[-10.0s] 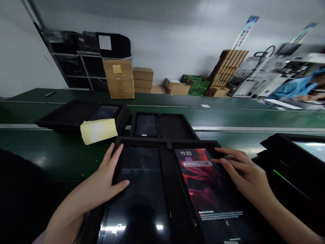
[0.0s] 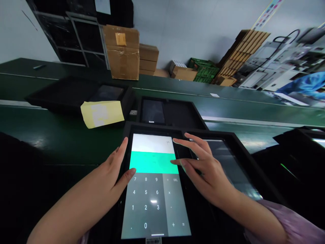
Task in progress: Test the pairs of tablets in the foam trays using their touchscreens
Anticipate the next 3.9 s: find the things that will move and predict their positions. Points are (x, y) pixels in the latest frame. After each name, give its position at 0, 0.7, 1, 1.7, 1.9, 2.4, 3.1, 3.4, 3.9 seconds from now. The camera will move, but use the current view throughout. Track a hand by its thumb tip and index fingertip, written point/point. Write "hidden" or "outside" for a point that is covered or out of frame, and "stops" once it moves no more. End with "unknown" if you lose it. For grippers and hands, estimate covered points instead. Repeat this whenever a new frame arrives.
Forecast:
left hand: (134, 163)/(122, 140) (137, 169)/(123, 141) (133, 165)/(118, 140) (133, 162)/(120, 137) (132, 149)/(118, 129) (135, 140)/(124, 123) (135, 136)/(124, 121) (135, 137)/(127, 122) (136, 137)/(128, 121)
right hand: (180, 163)/(169, 167) (177, 173)/(164, 168) (181, 164)/(172, 170) (195, 157)/(181, 157) (219, 153)/(207, 157) (227, 157)/(212, 155) (224, 157)/(209, 158) (220, 161)/(206, 162) (216, 165)/(202, 165)

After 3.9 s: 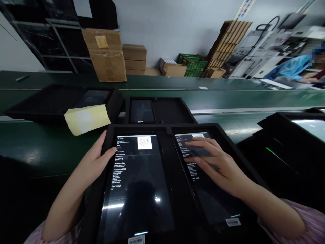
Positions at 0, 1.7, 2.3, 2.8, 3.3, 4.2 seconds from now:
right hand: (195, 159)/(184, 161) (202, 147)/(191, 143) (201, 150)/(190, 153) (202, 149)/(191, 153) (201, 152)/(191, 155) (231, 145)/(228, 144)

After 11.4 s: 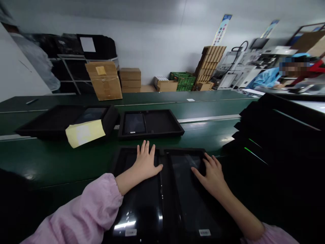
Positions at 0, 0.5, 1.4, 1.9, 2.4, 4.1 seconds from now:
left hand: (161, 166)/(153, 146) (155, 158)/(153, 144) (125, 159)/(116, 150) (126, 182)/(113, 159) (122, 164)/(114, 154) (118, 197)/(108, 175)
right hand: (193, 165)/(198, 160) (195, 164)/(200, 161) (204, 165)/(201, 161) (204, 167)/(199, 163) (194, 174)/(187, 170) (207, 227)/(197, 216)

